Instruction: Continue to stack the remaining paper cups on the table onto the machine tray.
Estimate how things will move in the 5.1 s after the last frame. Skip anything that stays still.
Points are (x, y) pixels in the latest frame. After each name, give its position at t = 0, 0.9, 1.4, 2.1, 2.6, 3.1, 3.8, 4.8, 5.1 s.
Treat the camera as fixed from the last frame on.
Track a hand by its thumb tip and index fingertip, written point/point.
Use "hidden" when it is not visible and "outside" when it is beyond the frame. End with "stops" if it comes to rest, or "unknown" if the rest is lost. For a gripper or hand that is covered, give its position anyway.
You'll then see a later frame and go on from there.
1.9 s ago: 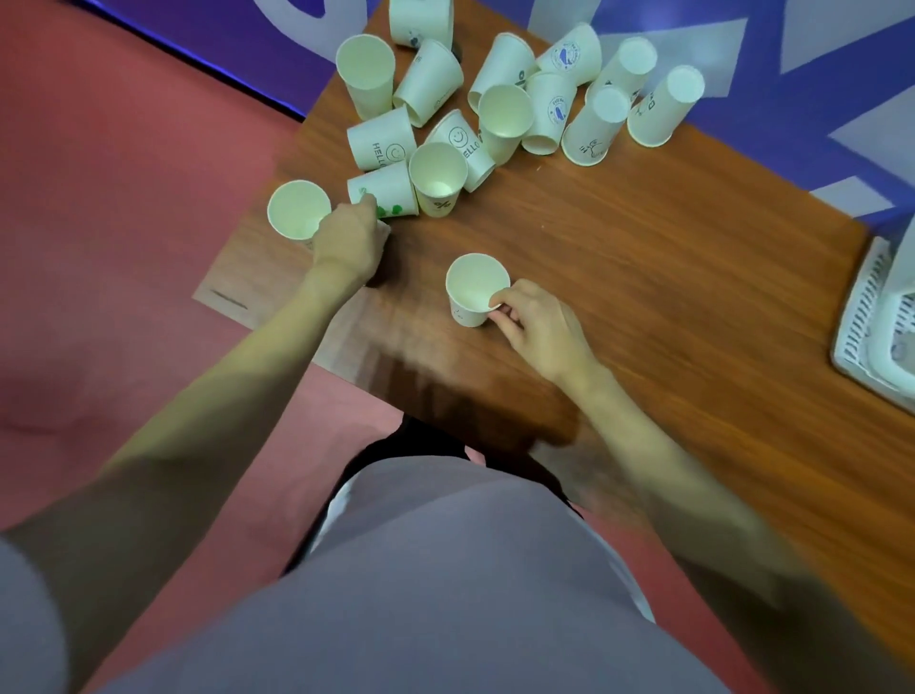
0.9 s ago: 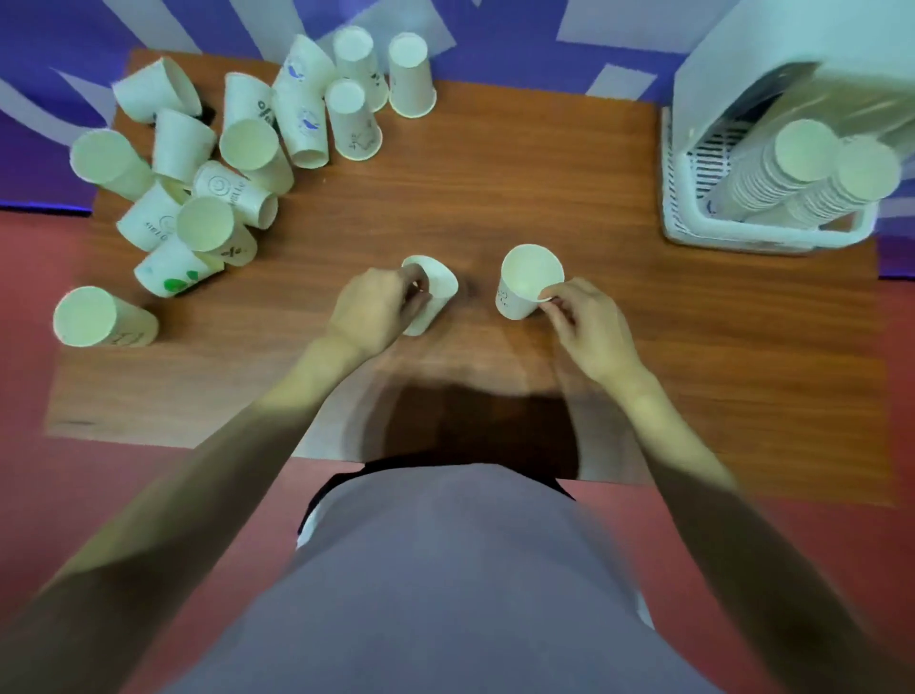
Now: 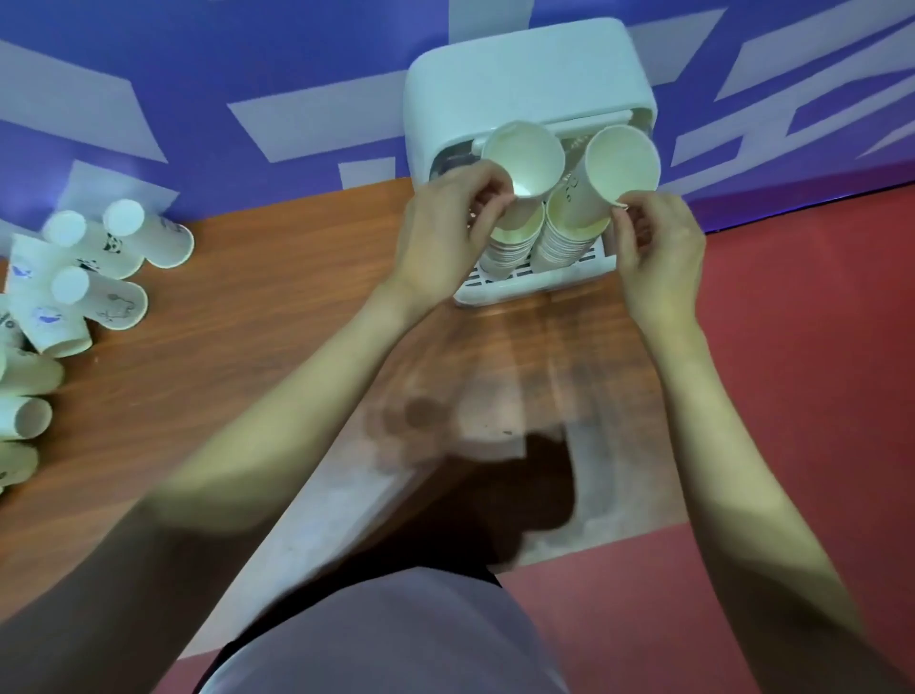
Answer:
white paper cup with small print: (609, 175) (575, 212) (575, 212) (575, 212) (575, 212) (575, 212) (575, 212) hidden hidden
white paper cup with blue logo: (520, 169) (508, 216) (508, 216) (508, 216) (508, 216) (508, 216) (508, 216) hidden hidden
paper cup with green spots: outside outside outside outside outside (48, 491) (296, 368) (519, 191) (512, 208)
white paper cup with dark markings: (14, 462) (14, 462) (14, 462) (14, 462) (16, 459) (120, 420) (410, 365) (601, 187) (583, 204)
left hand: (503, 199)/(504, 204) (482, 240)/(476, 214) (220, 415)/(216, 395) outside outside (7, 524)/(2, 510) (263, 410)/(257, 398) (505, 227)/(497, 217) (512, 235)/(495, 216)
right hand: (623, 211)/(621, 211) (569, 237)/(581, 214) (338, 392)/(338, 359) outside outside (80, 464)/(82, 453) (400, 406)/(403, 400) (604, 224)/(599, 226) (581, 232)/(578, 241)

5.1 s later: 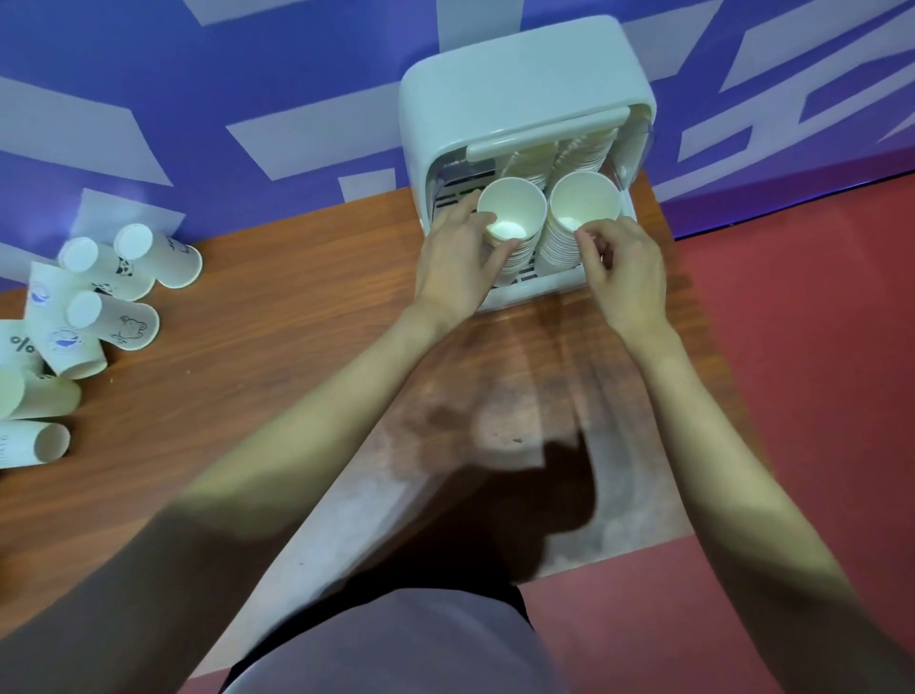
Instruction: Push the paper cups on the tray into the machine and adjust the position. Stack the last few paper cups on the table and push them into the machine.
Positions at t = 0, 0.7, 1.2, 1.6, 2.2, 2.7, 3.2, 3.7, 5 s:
stack of nested paper cups: (512, 243) (504, 231) (484, 196) (471, 187) (466, 178) (467, 189) stops
stack of nested paper cups: (572, 233) (574, 225) (572, 218) (571, 220) (572, 220) (540, 225) (576, 210) (581, 200) hidden
left hand: (512, 239)/(494, 221) (518, 275)/(462, 233) (511, 223)/(460, 201) (488, 225)/(443, 201) (481, 211)/(447, 195) (453, 263)/(443, 243) (412, 302)/(411, 282) (413, 305)/(414, 286) outside
right hand: (583, 233)/(580, 242) (572, 258)/(631, 200) (551, 253)/(600, 193) (548, 254)/(600, 198) (549, 255)/(597, 199) (519, 259)/(561, 208) (543, 241)/(597, 209) (546, 234)/(601, 204) (32, 424)/(7, 401)

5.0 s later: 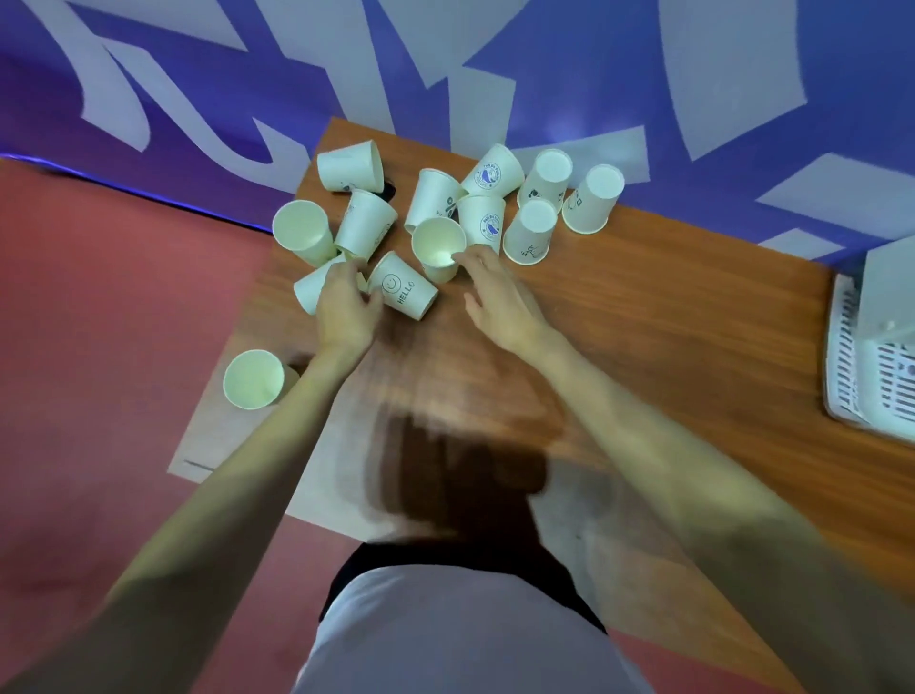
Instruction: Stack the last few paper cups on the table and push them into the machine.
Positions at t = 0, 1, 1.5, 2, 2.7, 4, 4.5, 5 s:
HELLO smiley paper cup: (403, 285) (577, 349) outside outside outside outside hidden hidden
white paper cup with black print: (439, 248) (704, 352) outside outside outside outside stops
left hand: (377, 286)/(362, 268) (568, 362)/(568, 357) outside outside outside (556, 394)/(563, 368) unknown
right hand: (467, 290)/(456, 259) (718, 383)/(715, 377) outside outside outside (657, 418)/(661, 375) unknown

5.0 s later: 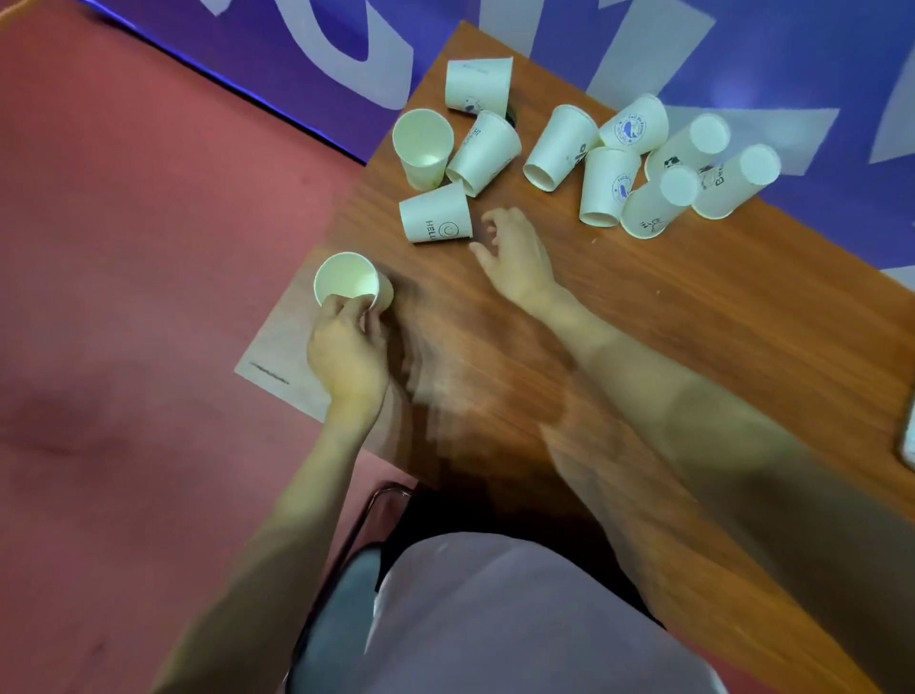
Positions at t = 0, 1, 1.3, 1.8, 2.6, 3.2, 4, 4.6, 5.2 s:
white paper cup with lettering: (352, 285) (598, 303) (797, 383) outside outside outside hidden hidden hidden
HELLO smiley paper cup: (436, 215) (734, 353) (906, 464) outside outside outside outside stops
left hand: (365, 310)/(367, 303) (629, 334)/(626, 327) (836, 418)/(826, 411) outside outside outside outside (652, 272)/(658, 255) (613, 174)/(618, 135)
right hand: (473, 241)/(485, 222) (763, 398)/(756, 391) outside outside outside outside outside (772, 328)/(786, 291) (671, 218)/(668, 166)

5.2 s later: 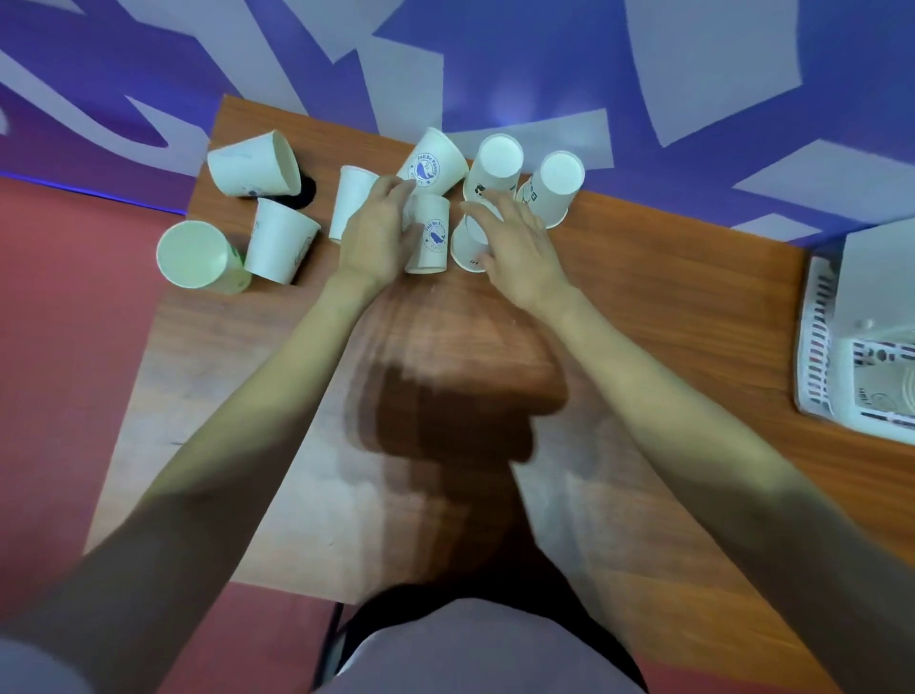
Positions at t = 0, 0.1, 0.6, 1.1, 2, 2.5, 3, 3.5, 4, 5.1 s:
white paper cup with blue logo: (427, 233) (431, 236) (453, 315) (507, 385) outside outside outside hidden hidden hidden
paper cup with animal drawing: (473, 239) (484, 245) (557, 348) (594, 372) outside outside outside outside outside outside
left hand: (416, 227)/(409, 183) (422, 235)/(414, 193) (434, 325)/(440, 319) (495, 401)/(500, 397) outside outside outside (794, 416)/(815, 384) (725, 408)/(744, 371) (429, 203)/(423, 163)
right hand: (490, 254)/(468, 203) (498, 264)/(492, 216) (551, 383)/(580, 304) (618, 395)/(629, 376) outside outside outside outside outside (545, 245)/(549, 184)

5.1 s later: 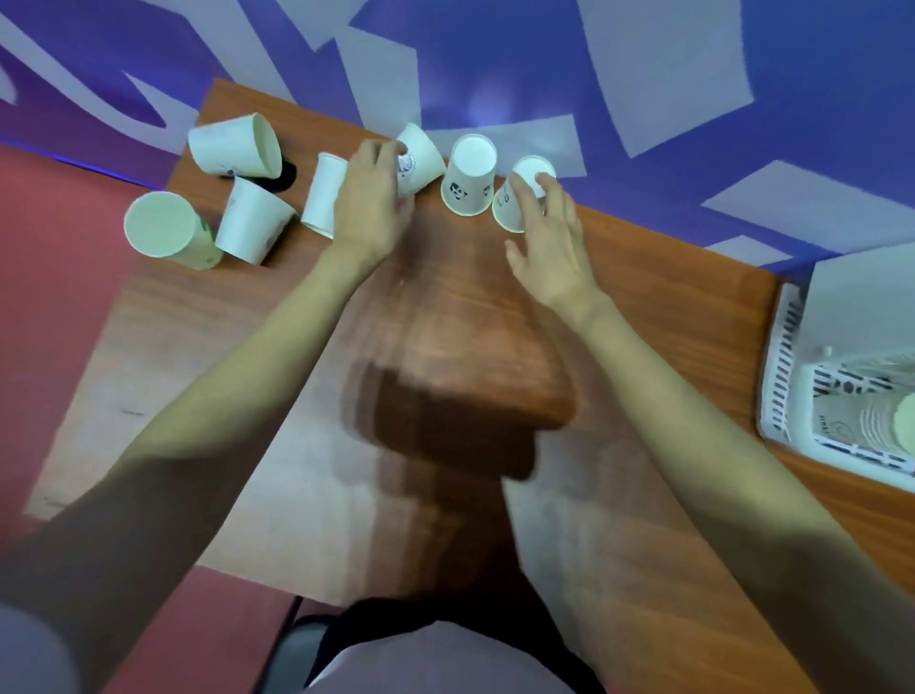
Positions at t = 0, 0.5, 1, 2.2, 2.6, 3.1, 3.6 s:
white paper cup with blue logo: (415, 159) (419, 157) (438, 269) outside outside outside outside
paper cup with Deer print: (522, 193) (520, 203) (554, 320) outside outside outside outside
left hand: (398, 194)/(396, 155) (406, 186)/(401, 128) (438, 301)/(419, 240) (897, 491)/(893, 477) outside outside/(905, 437) (887, 450)/(873, 416)
right hand: (514, 247)/(520, 187) (517, 202)/(524, 153) (546, 352)/(586, 320) outside outside outside outside

